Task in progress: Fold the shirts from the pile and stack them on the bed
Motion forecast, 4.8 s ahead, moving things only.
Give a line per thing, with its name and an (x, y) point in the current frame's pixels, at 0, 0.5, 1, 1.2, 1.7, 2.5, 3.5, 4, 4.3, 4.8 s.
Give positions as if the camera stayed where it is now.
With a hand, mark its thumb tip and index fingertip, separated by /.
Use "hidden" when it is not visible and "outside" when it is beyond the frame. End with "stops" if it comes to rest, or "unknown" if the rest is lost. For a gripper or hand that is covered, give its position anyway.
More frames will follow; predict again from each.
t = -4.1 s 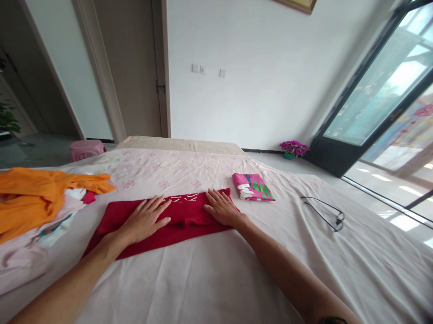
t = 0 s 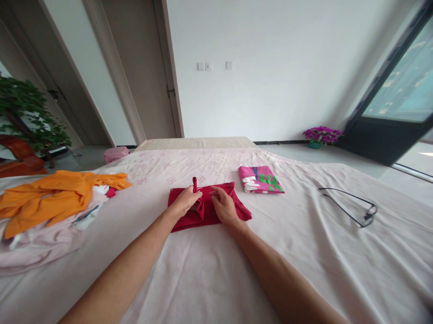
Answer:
red shirt with white lettering: (206, 207) (201, 206) (202, 207) (201, 208) (173, 212) (204, 209) (211, 208) (211, 208) (210, 208) (206, 208)
left hand: (206, 194)/(203, 192) (190, 210)/(193, 196) unknown
right hand: (214, 196)/(211, 187) (206, 202)/(206, 187) (212, 197)/(208, 194) (214, 195)/(210, 191) (182, 226)/(178, 207) (209, 190)/(204, 192) (225, 197)/(227, 190) (221, 197)/(227, 193) (221, 206)/(229, 192) (229, 231)/(224, 222)

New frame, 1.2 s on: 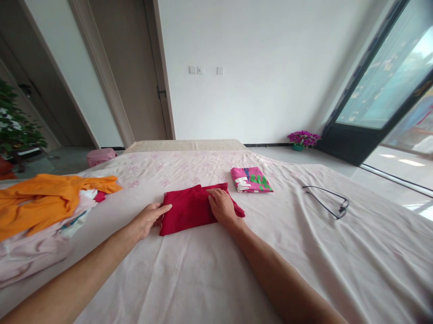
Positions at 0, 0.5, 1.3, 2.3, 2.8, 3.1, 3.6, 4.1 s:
red shirt with white lettering: (198, 208) (170, 213) (201, 209) (207, 208) stops
left hand: (175, 205)/(173, 207) (150, 207)/(150, 202) (198, 188)/(196, 180) (214, 224)/(210, 202) (221, 230)/(215, 207) (220, 227)/(215, 204) (205, 204)/(208, 195) (214, 217)/(216, 201)
right hand: (210, 195)/(206, 191) (180, 226)/(175, 208) (205, 190)/(200, 192) (220, 197)/(221, 190) (216, 197)/(221, 193) (217, 206)/(224, 191) (225, 229)/(220, 220) (220, 223)/(220, 222)

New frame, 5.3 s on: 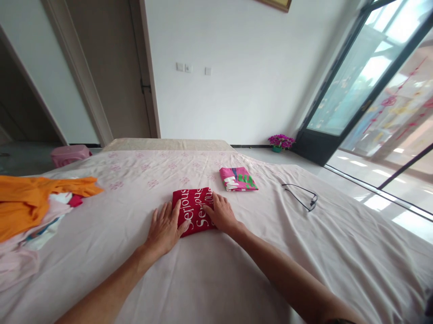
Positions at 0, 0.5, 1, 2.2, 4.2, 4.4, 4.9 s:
red shirt with white lettering: (194, 210) (192, 209) (191, 208) (236, 173) hidden (233, 175) (234, 175)
left hand: (187, 220)/(179, 202) (187, 221)/(179, 202) (187, 221)/(179, 203) (177, 218)/(178, 203) (180, 218)/(184, 207) (180, 218)/(184, 207) (176, 213)/(180, 202)
right hand: (204, 206)/(211, 193) (202, 206)/(208, 208) (200, 211)/(202, 208) (241, 171)/(241, 169) unknown

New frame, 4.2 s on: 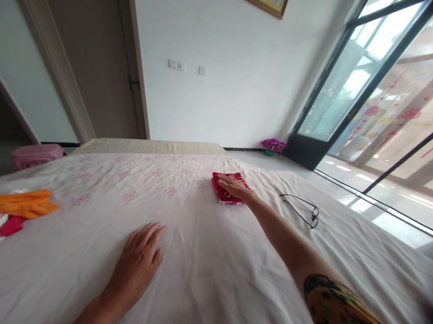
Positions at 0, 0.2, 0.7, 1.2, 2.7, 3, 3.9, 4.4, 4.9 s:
orange T-shirt: (24, 204) (24, 204) (24, 204) outside (84, 269) (100, 286) (138, 270) (185, 228) (156, 258)
left hand: (159, 246)/(166, 229) (159, 246)/(166, 229) (153, 239)/(161, 223) outside (78, 208)/(83, 203) (99, 221)/(115, 208) (138, 220)/(143, 206) (145, 196)/(147, 198) (93, 237)/(107, 232)

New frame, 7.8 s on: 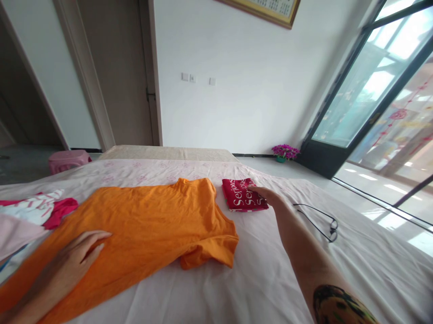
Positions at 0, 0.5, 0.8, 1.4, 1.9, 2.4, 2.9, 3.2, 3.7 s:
red shirt with white lettering: (244, 194) (249, 193) (254, 194) (264, 197) (260, 196) stops
orange T-shirt: (139, 232) (139, 232) (139, 232) (139, 232) (141, 231) (139, 240) (136, 233) (129, 234) (122, 233)
folded pink shirt with green print: (245, 211) (250, 209) (251, 210) (251, 210) (243, 202) stops
left hand: (102, 245)/(107, 236) (102, 246)/(107, 235) (102, 245)/(108, 235) (103, 244)/(110, 235) (103, 244)/(111, 234) (103, 244)/(112, 234) (102, 245)/(111, 235) (107, 254)/(114, 242) unknown

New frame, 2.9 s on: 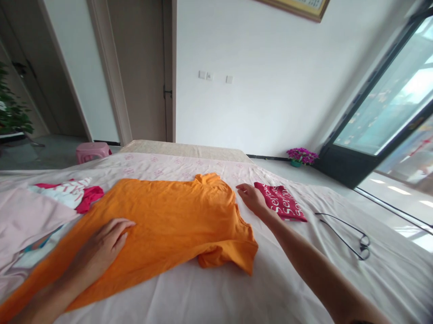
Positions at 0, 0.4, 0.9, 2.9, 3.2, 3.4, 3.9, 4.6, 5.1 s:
orange T-shirt: (156, 227) (150, 227) (144, 225) (166, 246) (169, 241) (170, 241) (170, 241) (166, 243) (158, 239)
left hand: (126, 234)/(134, 226) (131, 244)/(136, 233) unknown
right hand: (240, 191)/(237, 189) (246, 271)/(237, 256) (239, 219)/(231, 214) (225, 187)/(229, 188) (227, 183)/(229, 184) (228, 184)/(230, 185) (214, 178)/(216, 176) (195, 188)/(199, 178) (204, 193)/(209, 185)

